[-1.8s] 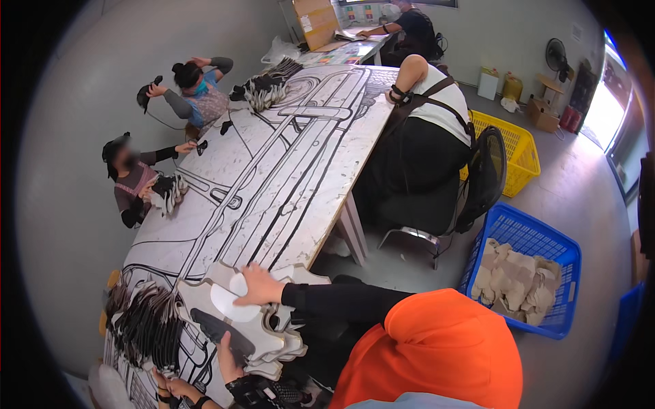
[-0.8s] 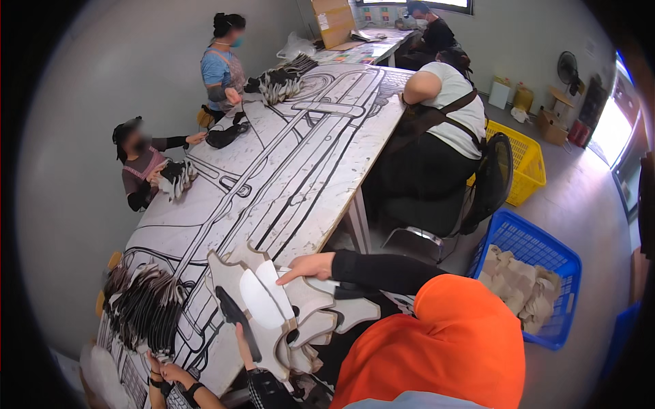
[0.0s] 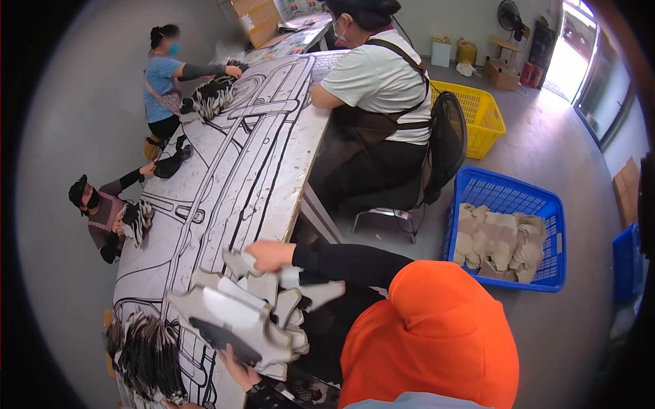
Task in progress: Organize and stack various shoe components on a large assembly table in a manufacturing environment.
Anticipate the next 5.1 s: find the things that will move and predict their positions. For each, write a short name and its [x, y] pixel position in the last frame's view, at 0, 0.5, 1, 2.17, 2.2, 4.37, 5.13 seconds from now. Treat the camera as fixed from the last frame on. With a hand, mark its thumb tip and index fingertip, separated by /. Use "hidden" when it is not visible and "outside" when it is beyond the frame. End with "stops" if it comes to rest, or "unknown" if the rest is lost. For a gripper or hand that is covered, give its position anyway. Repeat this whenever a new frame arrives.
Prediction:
stack of beige and black shoe uppers: [241, 319] [240, 312] [239, 317] [240, 334] [238, 332] hidden hidden
left hand: [227, 349]/[222, 339] [221, 337]/[212, 331] [213, 334]/[217, 325] [227, 355]/[235, 342] [226, 354]/[233, 341] [211, 402]/[209, 394] [169, 347]/[140, 354]
right hand: [257, 264]/[252, 257] [244, 243]/[239, 235] [234, 288]/[230, 262] [239, 329]/[232, 312] [238, 331]/[230, 314] [243, 256]/[240, 257] [244, 295]/[247, 296]

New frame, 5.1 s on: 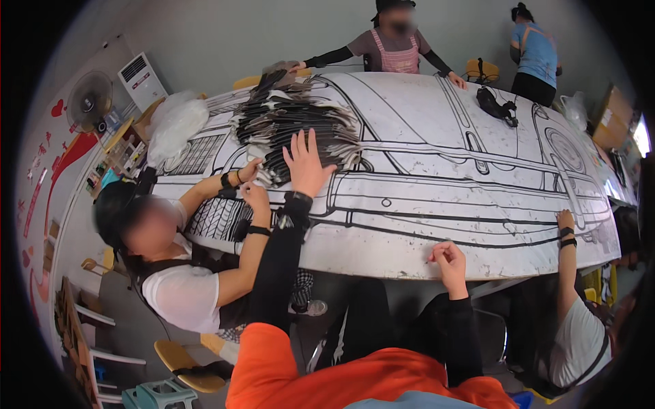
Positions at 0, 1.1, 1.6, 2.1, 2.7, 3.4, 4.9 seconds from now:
stack of beige and black shoe uppers: [305, 138] [311, 132] [314, 127] [319, 125] [441, 252] [411, 268] [446, 267]
left hand: [334, 164]/[311, 131] [313, 136]/[307, 103] [308, 135]/[312, 105] [308, 133]/[310, 106] [415, 269]/[426, 274] [371, 261]/[374, 253] [413, 281]/[415, 253]
right hand: [438, 249]/[436, 251] [431, 262]/[430, 259] [430, 261]/[427, 257] [430, 261]/[428, 257] [471, 248]/[456, 239] [446, 283]/[441, 268] [447, 277]/[445, 259]

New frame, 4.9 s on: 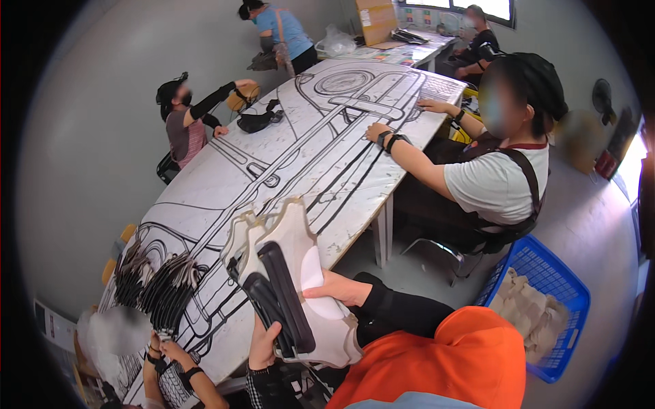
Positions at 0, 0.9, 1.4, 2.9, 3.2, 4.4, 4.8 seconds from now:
stack of beige and black shoe uppers: [292, 286] [287, 235] [309, 213] [378, 34] [378, 34] hidden hidden
stack of beige and black shoe uppers: [169, 291] [169, 291] [169, 291] [169, 291] [169, 291] [167, 295] [151, 308]
left hand: [275, 320]/[268, 298] [381, 328]/[383, 328] [347, 333]/[346, 322] [265, 367]/[264, 358] [228, 371]/[223, 361] [161, 294]/[174, 294] [165, 289]/[174, 291]
right hand: [303, 290]/[296, 276] [306, 227]/[291, 228] [323, 214]/[320, 208] [300, 70]/[306, 63] [266, 237]/[262, 236] [288, 270]/[284, 269] [293, 269]/[287, 268]

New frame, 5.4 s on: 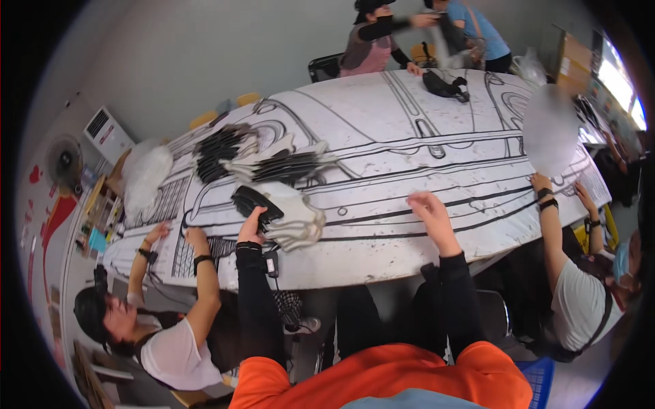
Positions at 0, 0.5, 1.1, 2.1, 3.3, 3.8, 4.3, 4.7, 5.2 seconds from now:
stack of beige and black shoe uppers: [278, 213] [281, 238] [280, 233] [349, 250] [475, 239] [479, 267] [610, 68] [587, 131] hidden
left hand: [265, 209]/[266, 208] [266, 229]/[271, 231] [271, 240]/[277, 242] [318, 232]/[329, 233] [314, 240]/[327, 225] [305, 295]/[315, 278] [286, 270]/[294, 254] [292, 294]/[296, 279] [329, 243]/[331, 239]
right hand: [409, 204]/[408, 199] [310, 205]/[298, 163] [302, 174]/[301, 157] [358, 236]/[363, 242] [499, 258]/[484, 241] [504, 290]/[496, 267] [559, 29]/[572, 33] [491, 149]/[488, 150] [421, 230]/[419, 226]

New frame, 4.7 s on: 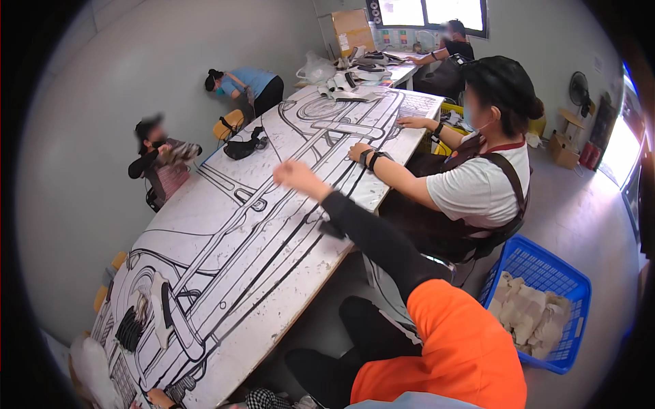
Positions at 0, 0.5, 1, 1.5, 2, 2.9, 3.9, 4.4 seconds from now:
single beige shoe upper with black collar: [163, 309] [163, 309] [162, 309] [210, 279] [290, 332] [296, 295] [286, 284] [287, 280]
left hand: [233, 389]/[229, 376] [227, 334]/[228, 330] [179, 332]/[162, 328] [188, 327]/[191, 313] [233, 339]/[215, 318] [170, 342]/[153, 341] [147, 326]/[133, 311] [139, 324]/[136, 319]
right hand: [283, 170]/[282, 172] [285, 273]/[282, 271] [300, 266]/[299, 268] [298, 255]/[295, 250] [292, 317]/[283, 306] [310, 282]/[303, 269] [316, 288]/[313, 272] [316, 288]/[313, 273]

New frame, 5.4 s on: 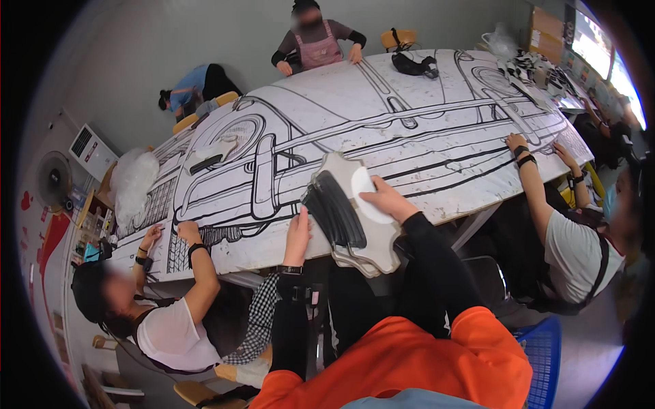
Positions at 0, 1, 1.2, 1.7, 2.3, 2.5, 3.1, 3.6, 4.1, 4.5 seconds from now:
single beige shoe upper with black collar: [356, 213] [410, 214] [434, 213] [487, 209] hidden hidden hidden hidden hidden hidden
small stack of beige and black shoe uppers: [333, 217] [401, 211] [427, 211] [483, 203] hidden hidden hidden hidden hidden hidden
pair of beige shoe uppers with black collars: [208, 158] [208, 158] [208, 158] [208, 158] [208, 158] [208, 158] [338, 189] [372, 210] [408, 216] [463, 216]
left hand: [307, 214]/[304, 217] [386, 212]/[389, 186] [419, 214]/[417, 179] [323, 223]/[326, 206] [278, 267]/[274, 252] [321, 210]/[324, 210] [334, 190]/[328, 193] [361, 201]/[365, 198] [363, 234]/[356, 200] [303, 244]/[305, 230]
right hand: [361, 194]/[364, 184] [417, 221]/[463, 196] [441, 228]/[451, 203] [495, 219]/[505, 213] [504, 11]/[498, 13] [430, 103]/[438, 96] [359, 193]/[367, 176] [393, 196]/[399, 184] [423, 218]/[435, 204] [471, 213]/[476, 207]

